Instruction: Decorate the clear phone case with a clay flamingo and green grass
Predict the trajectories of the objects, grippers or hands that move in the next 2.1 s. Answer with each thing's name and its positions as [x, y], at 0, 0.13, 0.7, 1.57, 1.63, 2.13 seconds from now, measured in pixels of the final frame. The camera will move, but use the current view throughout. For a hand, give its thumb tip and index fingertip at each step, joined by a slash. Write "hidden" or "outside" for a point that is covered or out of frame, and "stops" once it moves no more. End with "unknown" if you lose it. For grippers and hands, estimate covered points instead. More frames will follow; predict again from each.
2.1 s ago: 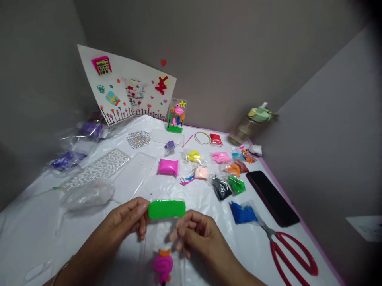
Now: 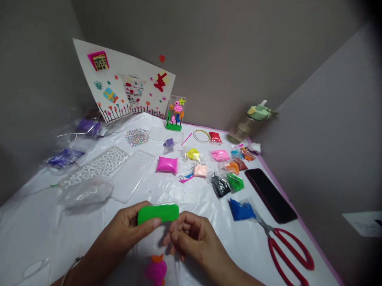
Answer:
clear phone case with green clay strip and magenta flamingo: [156, 245] [156, 246] [152, 254] [151, 258] [152, 258] [153, 250]
left hand: [162, 220]/[155, 224] [161, 218]/[153, 225] [164, 222]/[158, 227] [164, 230]/[154, 238] [164, 231]/[154, 239] [162, 223]/[160, 202]
right hand: [167, 232]/[170, 235] [166, 233]/[170, 236] [161, 244]/[166, 248] [158, 253]/[164, 254] [158, 252]/[163, 254] [162, 240]/[167, 244]

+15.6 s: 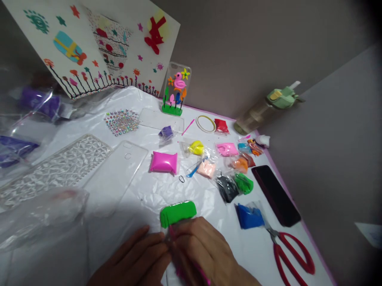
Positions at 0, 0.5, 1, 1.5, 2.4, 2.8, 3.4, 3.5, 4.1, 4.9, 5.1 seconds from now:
pink plastic sculpting tool: [189, 258] [184, 246] [182, 243] [181, 242] [183, 246] [184, 249] [185, 253] [185, 253] [185, 257] [187, 238] [185, 238]
right hand: [183, 253]/[172, 254] [178, 244]/[166, 236] [176, 240]/[166, 237] [176, 238]/[165, 237] [180, 244]/[167, 242] unknown

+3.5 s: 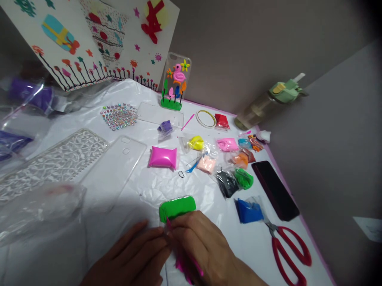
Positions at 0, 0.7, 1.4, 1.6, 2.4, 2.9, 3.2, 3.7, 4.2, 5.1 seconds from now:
pink plastic sculpting tool: [184, 247] [185, 251] [187, 233] [184, 232] [185, 236] [187, 242] [187, 244] [188, 247] [189, 249] [188, 232]
left hand: [162, 266]/[171, 253] [165, 267]/[171, 253] [164, 267]/[171, 255] [165, 264]/[172, 253] [165, 266]/[171, 254] [158, 259]/[171, 253] [158, 260]/[171, 254] [165, 266]/[171, 253] [165, 264]/[172, 252] [163, 262]/[171, 252]
right hand: [181, 242]/[165, 238] [182, 248]/[168, 248] [183, 231]/[171, 228] [179, 231]/[169, 229] [180, 232]/[169, 232] [184, 235]/[171, 236] [186, 237]/[171, 242] [185, 241]/[172, 242] [185, 243]/[174, 248] [184, 228]/[172, 229]

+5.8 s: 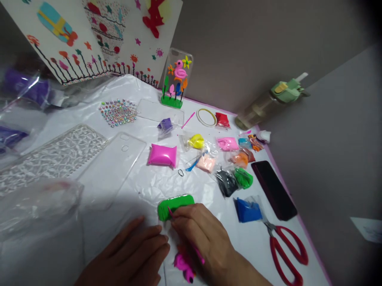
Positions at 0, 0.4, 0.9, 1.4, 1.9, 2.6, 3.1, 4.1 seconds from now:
pink plastic sculpting tool: [186, 236] [187, 237] [187, 241] [188, 244] [189, 242] [188, 244] [190, 230] [186, 235]
right hand: [181, 230]/[170, 228] [182, 232]/[171, 231] [183, 237]/[172, 237] [187, 244]/[175, 250] [185, 238]/[173, 241] [187, 243]/[177, 249] [184, 228]/[175, 225] [183, 226]/[172, 228]

